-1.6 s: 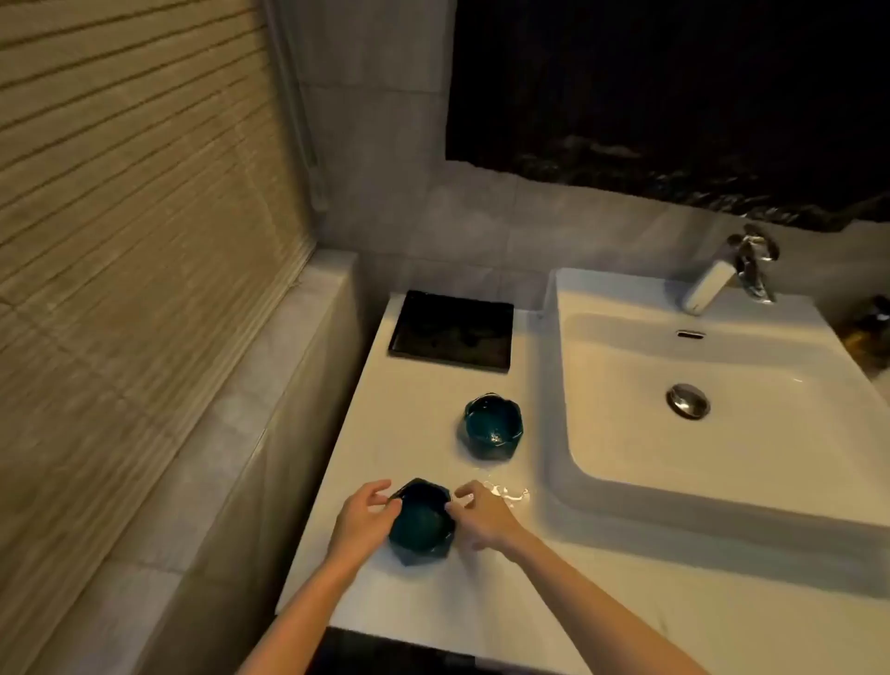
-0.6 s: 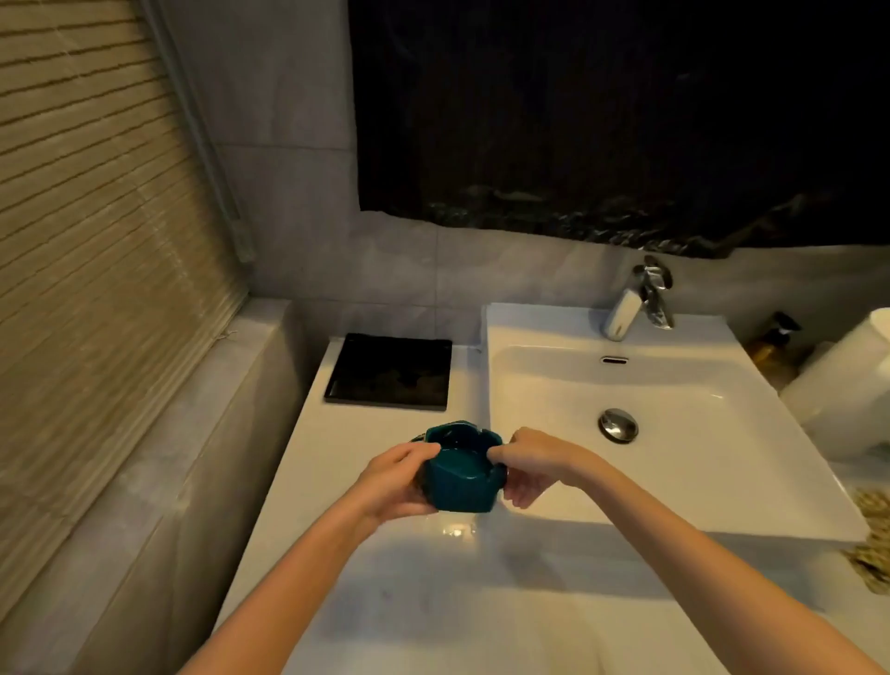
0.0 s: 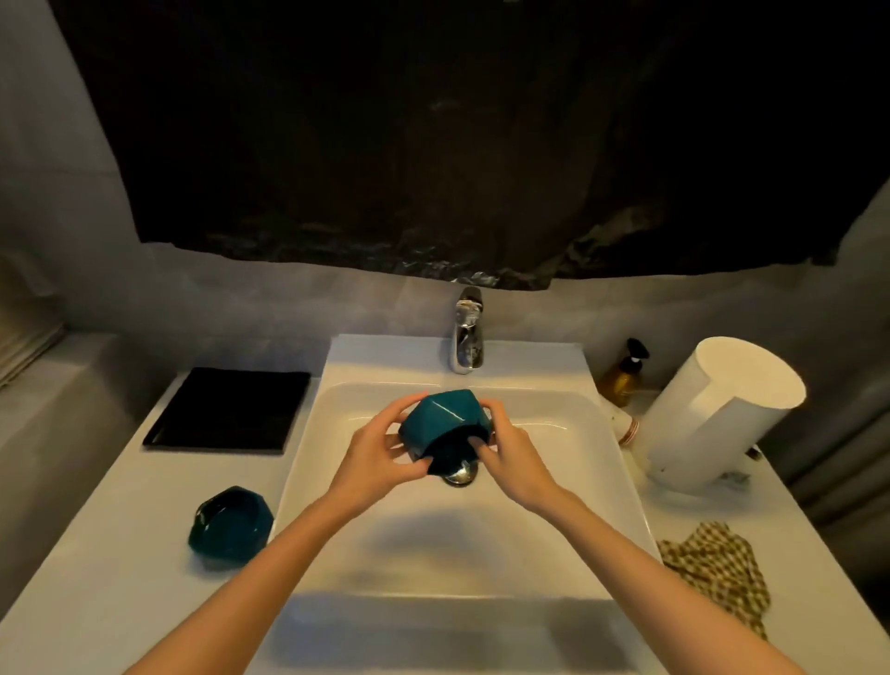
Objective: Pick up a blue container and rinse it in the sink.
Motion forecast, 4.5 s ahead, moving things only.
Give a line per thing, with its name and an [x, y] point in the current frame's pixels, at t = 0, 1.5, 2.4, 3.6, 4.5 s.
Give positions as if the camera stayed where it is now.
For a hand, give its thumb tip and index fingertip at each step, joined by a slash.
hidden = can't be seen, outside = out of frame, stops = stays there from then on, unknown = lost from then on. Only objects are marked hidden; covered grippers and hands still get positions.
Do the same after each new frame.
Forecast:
teal faceted container: [445, 426] [457, 406] [463, 416] [451, 422] [453, 416]
left hand: [436, 462]/[430, 397] [444, 409]/[435, 380] [445, 412]/[452, 401] [444, 415]/[445, 387] [442, 410]/[440, 378]
right hand: [473, 437]/[470, 404] [460, 325]/[457, 303] [497, 383]/[486, 383] [450, 449]/[437, 414] [455, 448]/[442, 431]

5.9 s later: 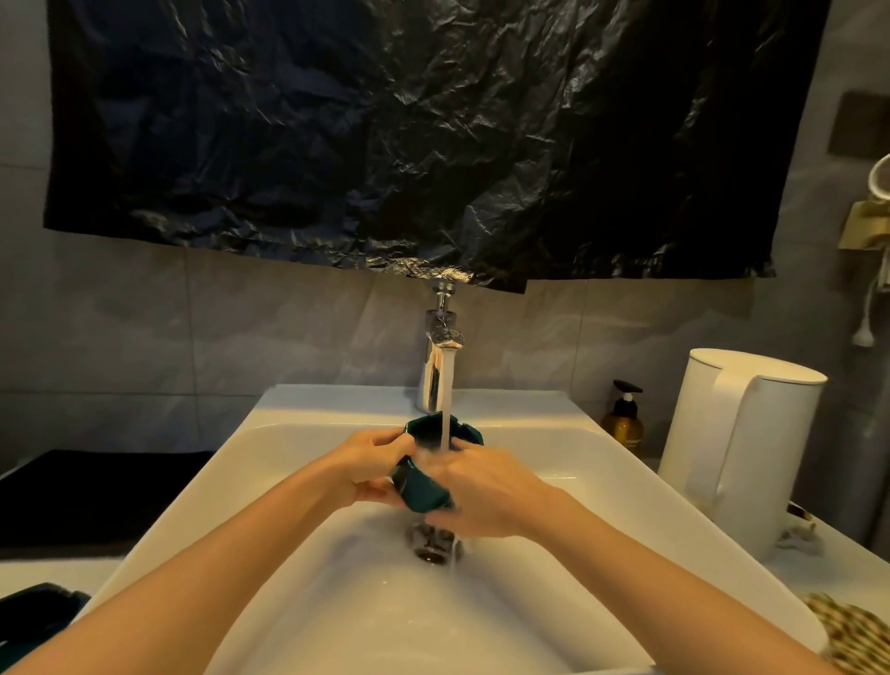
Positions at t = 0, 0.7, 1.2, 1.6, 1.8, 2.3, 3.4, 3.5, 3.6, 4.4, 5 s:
teal faceted container: [428, 468] [427, 459] [424, 461] [421, 453] [422, 456] [418, 442] [428, 447] [429, 457] [431, 451] [420, 465] [417, 447]
left hand: [416, 449]/[428, 450] [413, 441]/[420, 427] [410, 438]/[414, 423] [398, 431]/[406, 420] [409, 429]/[408, 414] [401, 415]/[397, 392] [411, 416]/[415, 402] [418, 420]/[426, 410] [414, 420]/[425, 416] [416, 428]/[425, 423] [404, 413]/[411, 392]
right hand: [425, 509]/[410, 464] [435, 501]/[420, 450] [427, 501]/[401, 443] [451, 475]/[431, 457] [453, 481]/[441, 477] [423, 496]/[424, 481] [427, 514]/[400, 455] [431, 508]/[413, 443] [434, 497]/[427, 445] [419, 516]/[400, 459] [438, 489]/[412, 478]

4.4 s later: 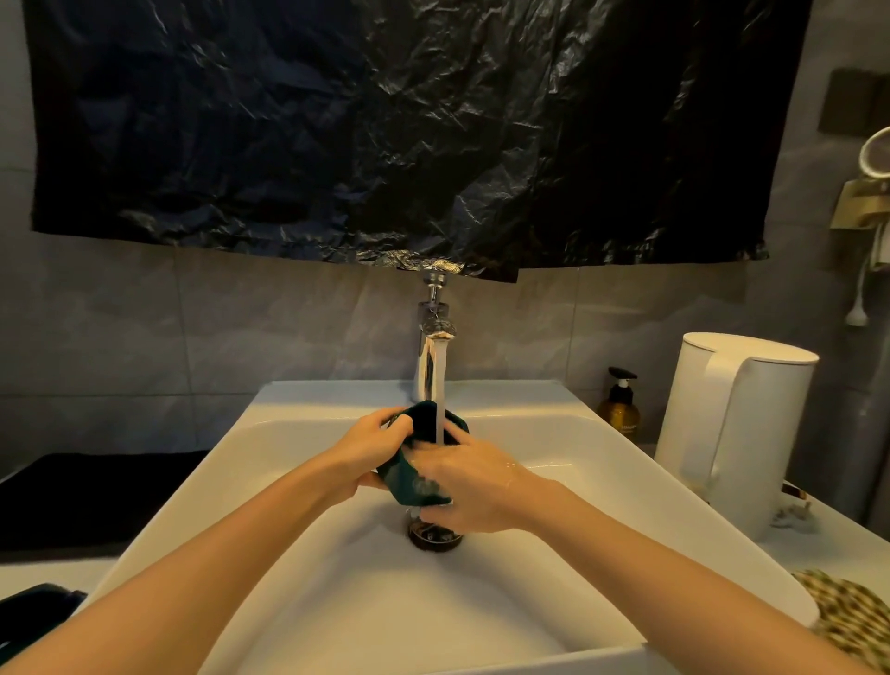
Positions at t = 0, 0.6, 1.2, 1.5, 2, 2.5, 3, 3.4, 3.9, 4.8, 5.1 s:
teal faceted container: [416, 457] [412, 438] [411, 428] [416, 444] [422, 457] [422, 454] [428, 428] [418, 458] [416, 464] [408, 444] [404, 443]
left hand: [410, 419]/[420, 414] [399, 405]/[405, 384] [396, 391]/[397, 382] [409, 405]/[411, 395] [414, 413]/[423, 400] [424, 426]/[423, 403] [405, 441]/[420, 369] [403, 421]/[416, 399] [406, 418]/[421, 411] [395, 411]/[409, 391] [392, 400]/[406, 384]
right hand: [416, 506]/[395, 451] [434, 479]/[408, 470] [437, 432]/[438, 407] [441, 450]/[435, 428] [448, 443]/[449, 446] [443, 431]/[438, 432] [451, 420]/[446, 420] [445, 451]/[425, 420] [447, 442]/[435, 443] [430, 434]/[425, 449] [425, 444]/[414, 442]

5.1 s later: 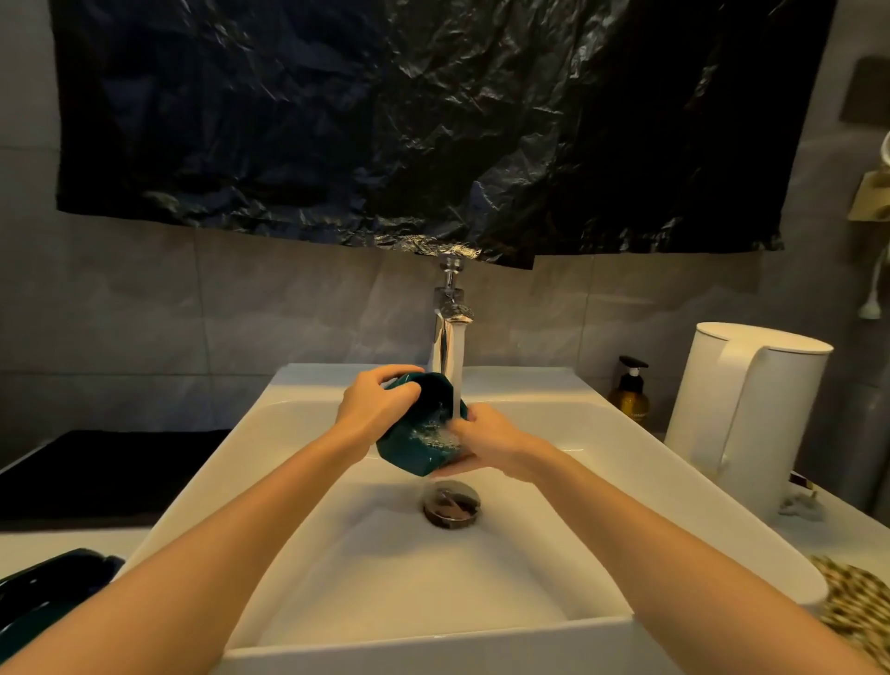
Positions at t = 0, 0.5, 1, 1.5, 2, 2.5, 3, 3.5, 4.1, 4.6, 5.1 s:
teal faceted container: [420, 425] [433, 434] [430, 434] [426, 438] [426, 432] [434, 433] [435, 442] [433, 435] [436, 442] [477, 427] [470, 417]
left hand: [410, 382]/[423, 367] [422, 397]/[441, 379] [423, 407]/[431, 385] [422, 409]/[435, 389] [425, 399]/[438, 387] [418, 416]/[440, 383] [421, 422]/[432, 409] [440, 392]/[429, 401] [414, 425]/[431, 401] [452, 455]/[446, 429] [460, 432]/[447, 397]
right hand: [441, 426]/[429, 424] [464, 417]/[459, 427] [445, 449]/[439, 424] [451, 439]/[443, 431] [459, 419]/[449, 420] [459, 439]/[459, 436] [462, 422]/[464, 432] [468, 418]/[460, 425] [462, 418]/[455, 430] [494, 399]/[493, 382] [488, 396]/[479, 367]

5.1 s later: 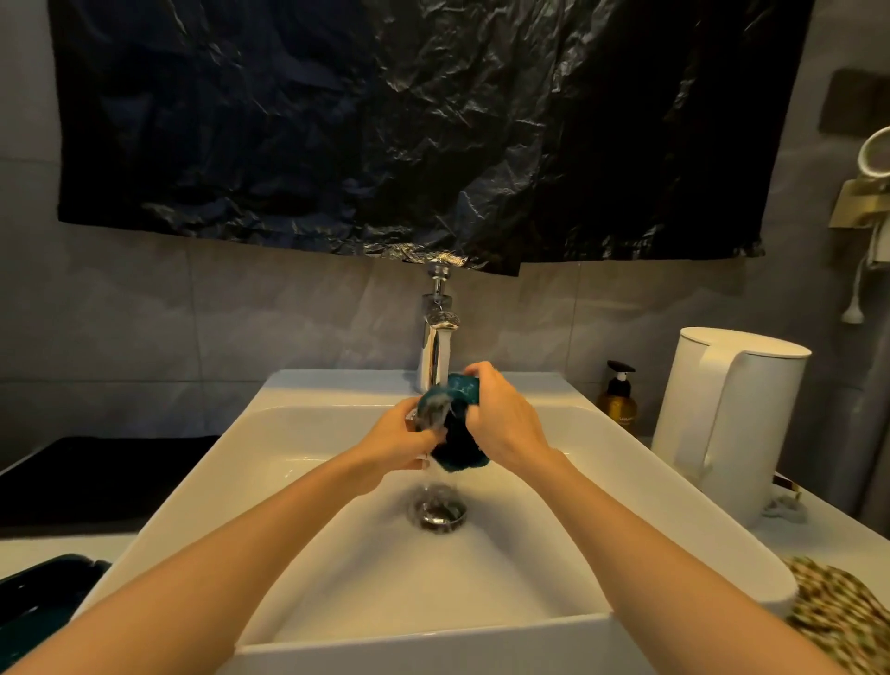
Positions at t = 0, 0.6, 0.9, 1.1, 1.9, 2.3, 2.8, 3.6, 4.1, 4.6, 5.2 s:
teal faceted container: [456, 422] [446, 447] [450, 440] [448, 440] [438, 465] [424, 467] [442, 433] [432, 410] [446, 424] [449, 423] [462, 424]
left hand: [446, 436]/[434, 402] [419, 436]/[423, 434] [447, 447]/[434, 439] [419, 435]/[429, 428] [434, 448]/[429, 425] [405, 441]/[415, 432] [427, 420]/[416, 397] [420, 372]/[430, 382] [432, 360]/[452, 386] [445, 369]/[461, 383] [458, 381]/[470, 391]
right hand: [474, 401]/[465, 373] [460, 417]/[458, 418] [470, 410]/[472, 401] [467, 409]/[474, 399] [436, 435]/[463, 447] [453, 440]/[437, 426] [461, 422]/[465, 410] [430, 404]/[432, 395] [449, 373]/[437, 401] [444, 373]/[441, 393] [458, 379]/[434, 416]

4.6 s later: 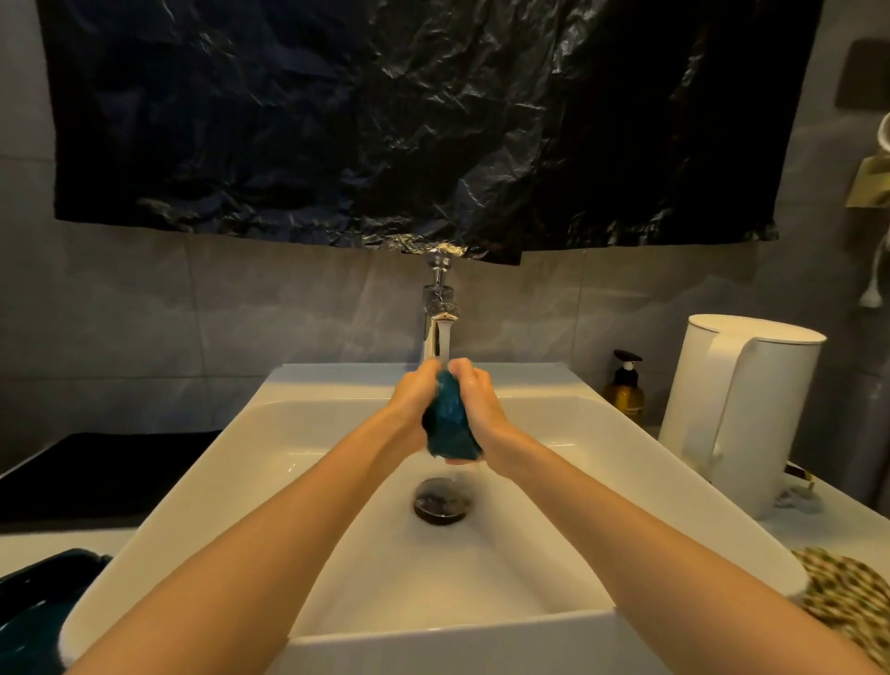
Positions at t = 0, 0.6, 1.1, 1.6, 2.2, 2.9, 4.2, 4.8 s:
left hand: [446, 361]/[463, 375] [459, 374]/[471, 383] [460, 370]/[470, 384] [462, 367]/[462, 385] [428, 353]/[451, 375] [463, 359]/[465, 369] [455, 358]/[466, 370] [470, 368]/[479, 378]
right hand: [445, 366]/[443, 386] [459, 371]/[436, 409] [463, 363]/[440, 402] [454, 367]/[430, 407] [442, 361]/[447, 367] [459, 353]/[430, 388] [462, 353]/[449, 366] [462, 353]/[439, 383]

